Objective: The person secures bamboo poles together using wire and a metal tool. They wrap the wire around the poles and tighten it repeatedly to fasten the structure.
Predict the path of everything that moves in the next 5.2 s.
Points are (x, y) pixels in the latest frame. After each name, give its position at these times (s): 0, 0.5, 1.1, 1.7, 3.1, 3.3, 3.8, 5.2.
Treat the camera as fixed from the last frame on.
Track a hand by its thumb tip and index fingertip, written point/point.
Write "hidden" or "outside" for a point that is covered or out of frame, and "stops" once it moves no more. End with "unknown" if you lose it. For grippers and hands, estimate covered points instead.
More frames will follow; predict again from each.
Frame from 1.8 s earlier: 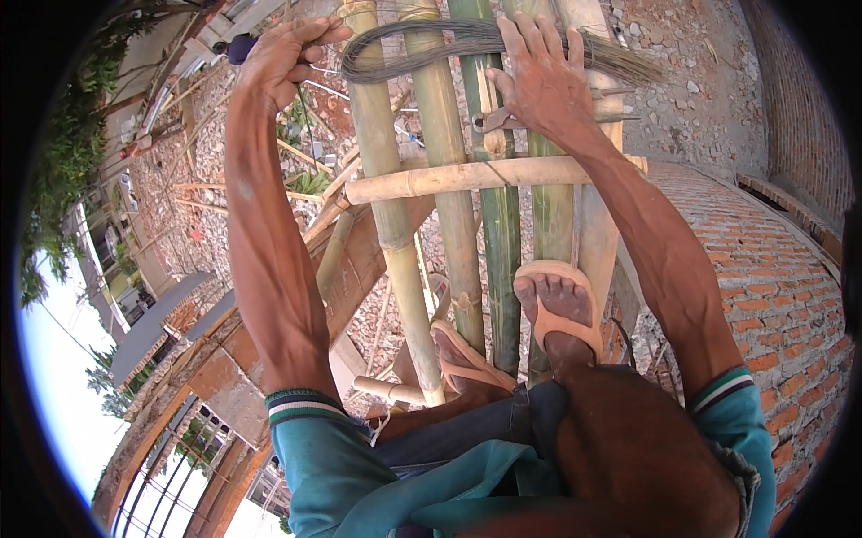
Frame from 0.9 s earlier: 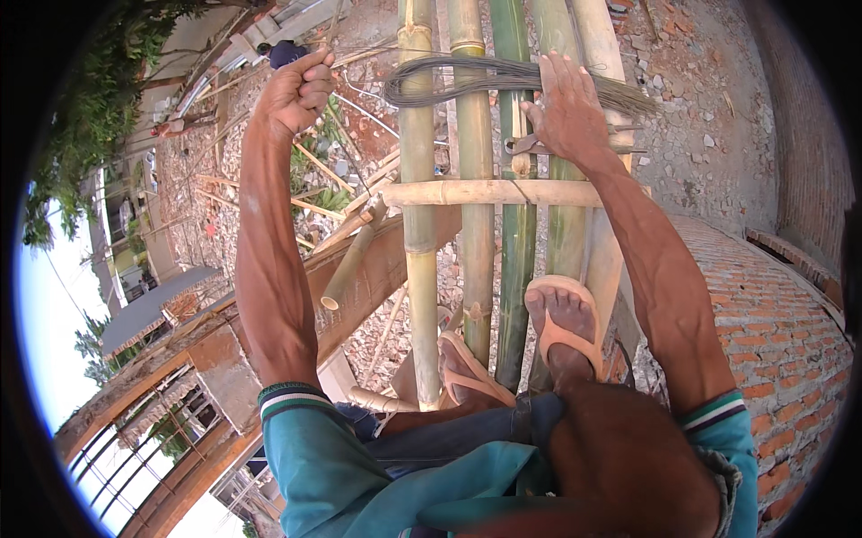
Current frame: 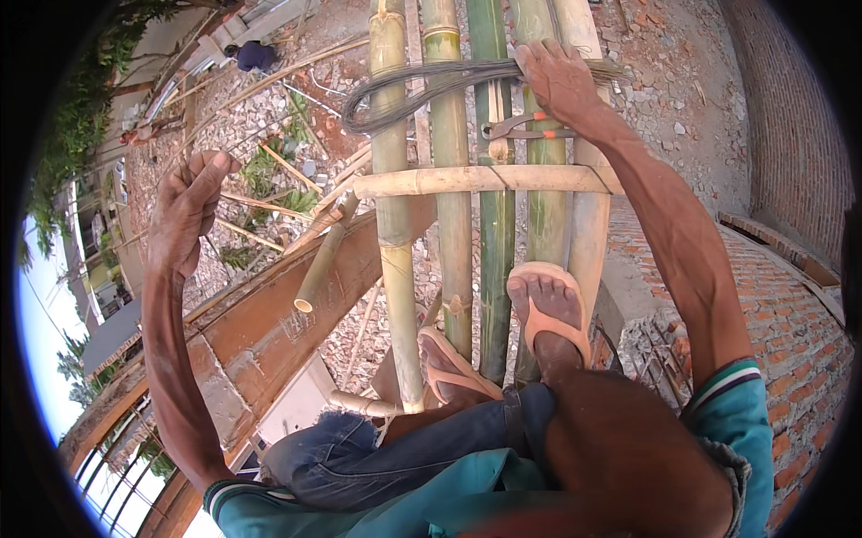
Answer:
looped bundle of tie wire: (478, 73) (594, 9) (467, 32) (459, 60) stops
thin length of tie wire: (283, 118) (172, 310) (110, 250) (286, 257) (342, 280) (328, 241) (347, 254) (356, 280)
left hand: (220, 159)/(226, 176) (143, 334)/(150, 335) (109, 326)/(123, 315) (240, 354)/(237, 343) (330, 305)/(361, 279) (336, 307)/(365, 289) (352, 303)/(382, 286) (348, 290)/(373, 286)
right hand: (532, 71)/(524, 54) (660, 36)/(660, 13) (516, 29)/outside (446, 98)/(399, 107) (335, 259)/(317, 232) (246, 215)/(210, 173) (343, 237)/(316, 183) (355, 269)/(354, 223)

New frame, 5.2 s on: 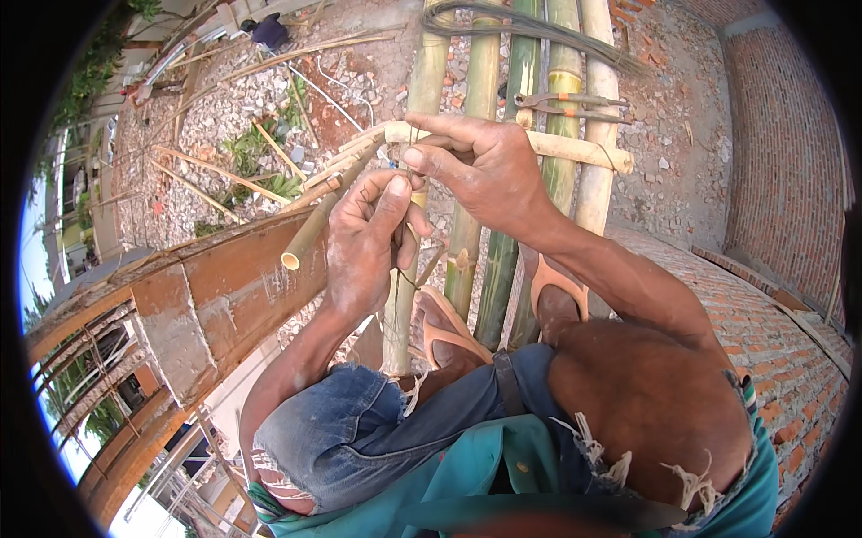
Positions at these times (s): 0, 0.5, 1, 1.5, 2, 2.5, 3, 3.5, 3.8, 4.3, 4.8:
thin length of tie wire: (408, 175) (415, 184) (373, 163) (371, 172) (390, 155) (371, 148) (364, 146) (359, 152) (367, 152) (364, 157) (365, 165)
left hand: (400, 180)/(420, 187) (398, 173)/(415, 186) (381, 160)/(352, 140) (408, 179)/(360, 140) (373, 159)/(382, 162) (361, 152)/(367, 143) (358, 150)/(359, 152) (342, 151)/(358, 165) (360, 149)/(364, 157) (356, 159)/(359, 170) (356, 166)/(361, 180)
right hand: (415, 159)/(416, 125) (428, 136)/(407, 149) (381, 160)/(384, 154) (379, 174)/(394, 174) (402, 149)/(400, 151) (397, 158)/(397, 161) (399, 155)/(374, 124) (396, 173)/(370, 149) (383, 176)/(386, 151) (400, 180)/(379, 160) (418, 176)/(385, 161)

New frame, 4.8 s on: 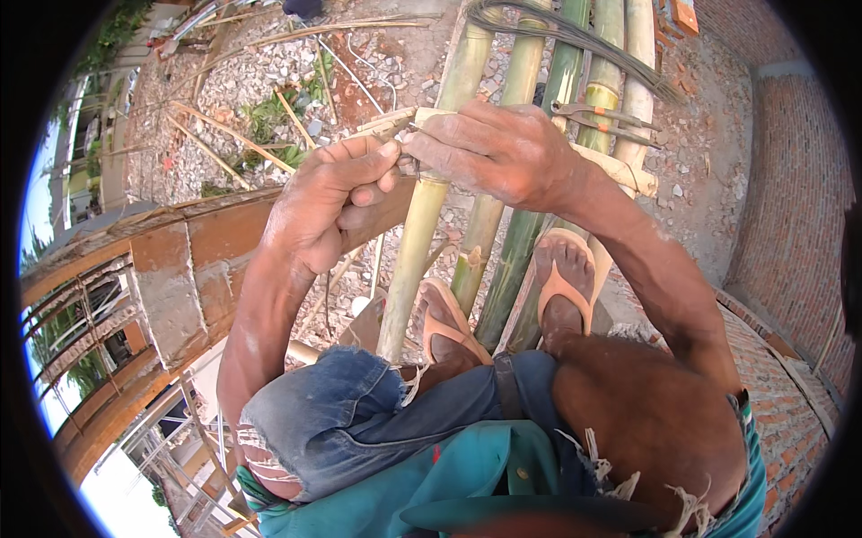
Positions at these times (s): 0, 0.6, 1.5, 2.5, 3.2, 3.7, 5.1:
thin length of tie wire: (400, 145) (407, 132) (399, 167) (407, 153) (403, 158) (446, 211) (480, 77)
left hand: (390, 145)/(392, 160) (393, 131)/(400, 133) (359, 146)/(403, 184) (407, 169)/(389, 163) (395, 172)/(380, 204) (392, 205)/(381, 212) (266, 167)/(266, 164)
right hand: (452, 165)/(423, 144) (422, 151)/(425, 139) (431, 169)/(425, 149) (427, 162)/(430, 164) (448, 182)/(436, 159) (502, 221)/(512, 216) (817, 163)/(812, 166)

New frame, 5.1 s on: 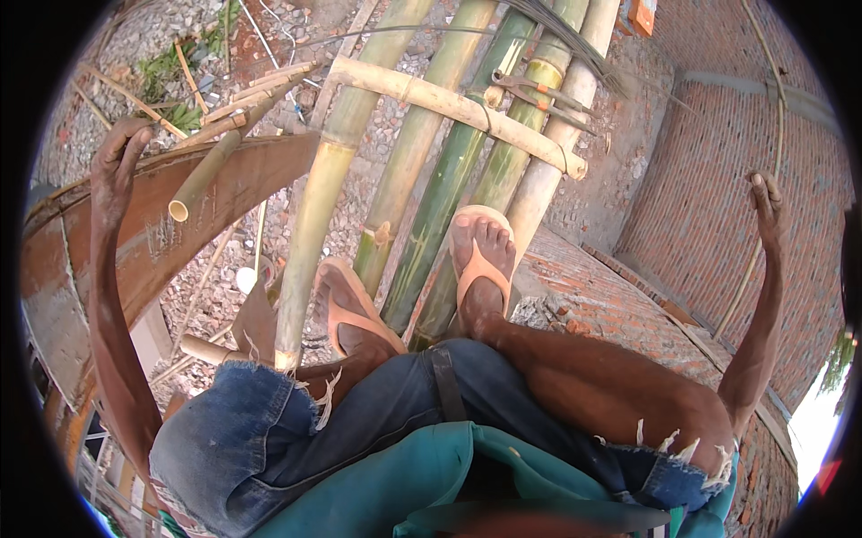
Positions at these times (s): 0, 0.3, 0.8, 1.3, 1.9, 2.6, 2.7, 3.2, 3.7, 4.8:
thin length of tie wire: (438, 28) (405, 92) (408, 107) (419, 70) (529, 26) (556, 56) (541, 55) hidden hidden (480, 77)
left hand: (146, 131)/(148, 127) (268, 115)/(260, 110) (375, 109)/(359, 100) (297, 100)/(298, 99) (289, 137)/(276, 115) (356, 219)/(340, 195) (334, 271)/(313, 249) (370, 336)/(326, 335) (372, 334)/(328, 331) (390, 126)/(389, 125)
right hand: (755, 181)/(748, 181) (725, 189)/(728, 172) (439, 125)/(435, 94) (506, 66)/(494, 58) (645, 48)/(625, 36) (648, 63)/(643, 55) (637, 59)/(632, 51) (511, 51)/(509, 47) (535, 46)/(530, 41) (507, 70)/(505, 70)

